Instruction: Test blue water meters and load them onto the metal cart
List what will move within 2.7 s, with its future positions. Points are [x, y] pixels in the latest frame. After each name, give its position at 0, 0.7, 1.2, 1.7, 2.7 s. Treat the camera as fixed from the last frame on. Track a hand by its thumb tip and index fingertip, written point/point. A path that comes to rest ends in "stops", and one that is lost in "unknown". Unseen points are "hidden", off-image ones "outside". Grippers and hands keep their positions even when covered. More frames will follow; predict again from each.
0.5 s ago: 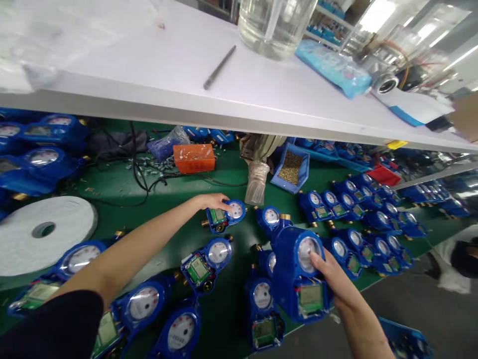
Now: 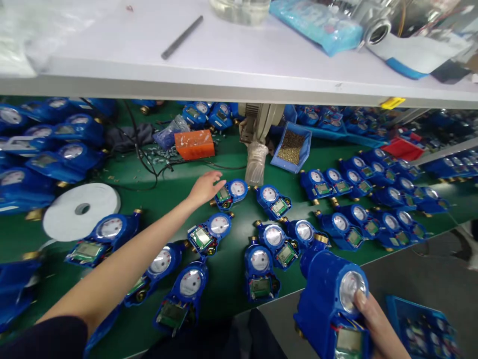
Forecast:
blue water meter: [336, 309] [353, 336] [346, 332] [289, 281] [182, 187]
blue water meter: [210, 232] [232, 222] stops
blue water meter: [260, 271] [260, 271] [258, 272] [189, 297] [156, 215]
left hand: [224, 184]/[221, 179] [241, 216]/[235, 217] [260, 268]/[251, 258] [172, 296]/[181, 272] [140, 211]/[149, 211]
right hand: [350, 283]/[334, 279] [380, 321]/[354, 305] [368, 316]/[348, 305] [294, 261]/[283, 244] [162, 178]/[176, 168]

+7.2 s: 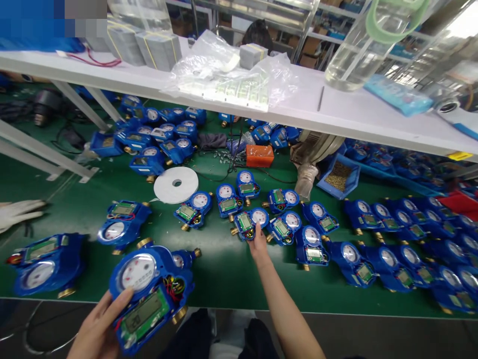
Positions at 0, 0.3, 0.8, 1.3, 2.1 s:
blue water meter: [147, 292] [117, 289] [149, 276] [170, 268] [187, 262]
blue water meter: [179, 263] [179, 263] [171, 278] [284, 283] [287, 273]
left hand: [135, 291]/[131, 275] [104, 287]/[103, 271] unknown
right hand: [260, 223]/[254, 223] [200, 273]/[203, 275] [178, 274]/[180, 271] [291, 275]/[283, 276] [310, 295]/[304, 295]

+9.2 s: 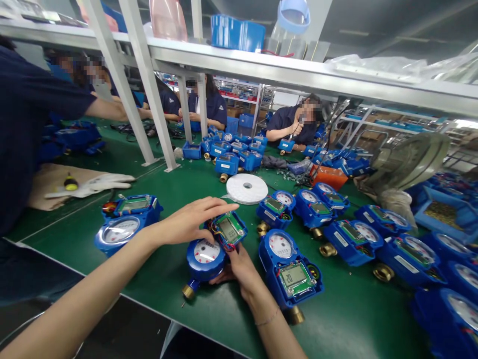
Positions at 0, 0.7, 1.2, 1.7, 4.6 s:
left hand: [217, 236]/[236, 205] [212, 231]/[215, 187] [225, 238]/[243, 200] [227, 229]/[231, 196] unknown
right hand: [225, 238]/[224, 237] [222, 246]/[225, 238] [223, 246]/[226, 237] [228, 242]/[225, 239] [302, 223]/[300, 216]

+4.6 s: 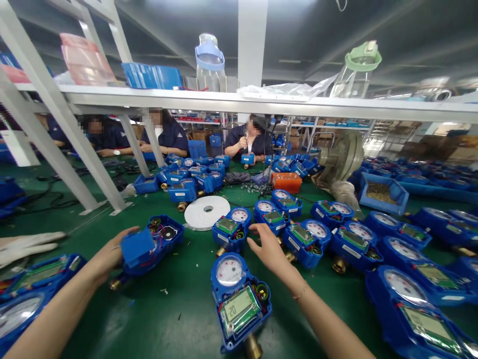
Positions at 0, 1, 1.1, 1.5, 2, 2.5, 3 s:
blue water meter: hidden [141, 246] [137, 248] [130, 242] [133, 242] [144, 244] [147, 245]
right hand: [251, 237]/[249, 230] [156, 253]/[156, 237] [150, 236]/[165, 233] [154, 200]/[154, 215] [150, 224]/[148, 222] [181, 222]/[180, 220] [254, 249]/[251, 252]

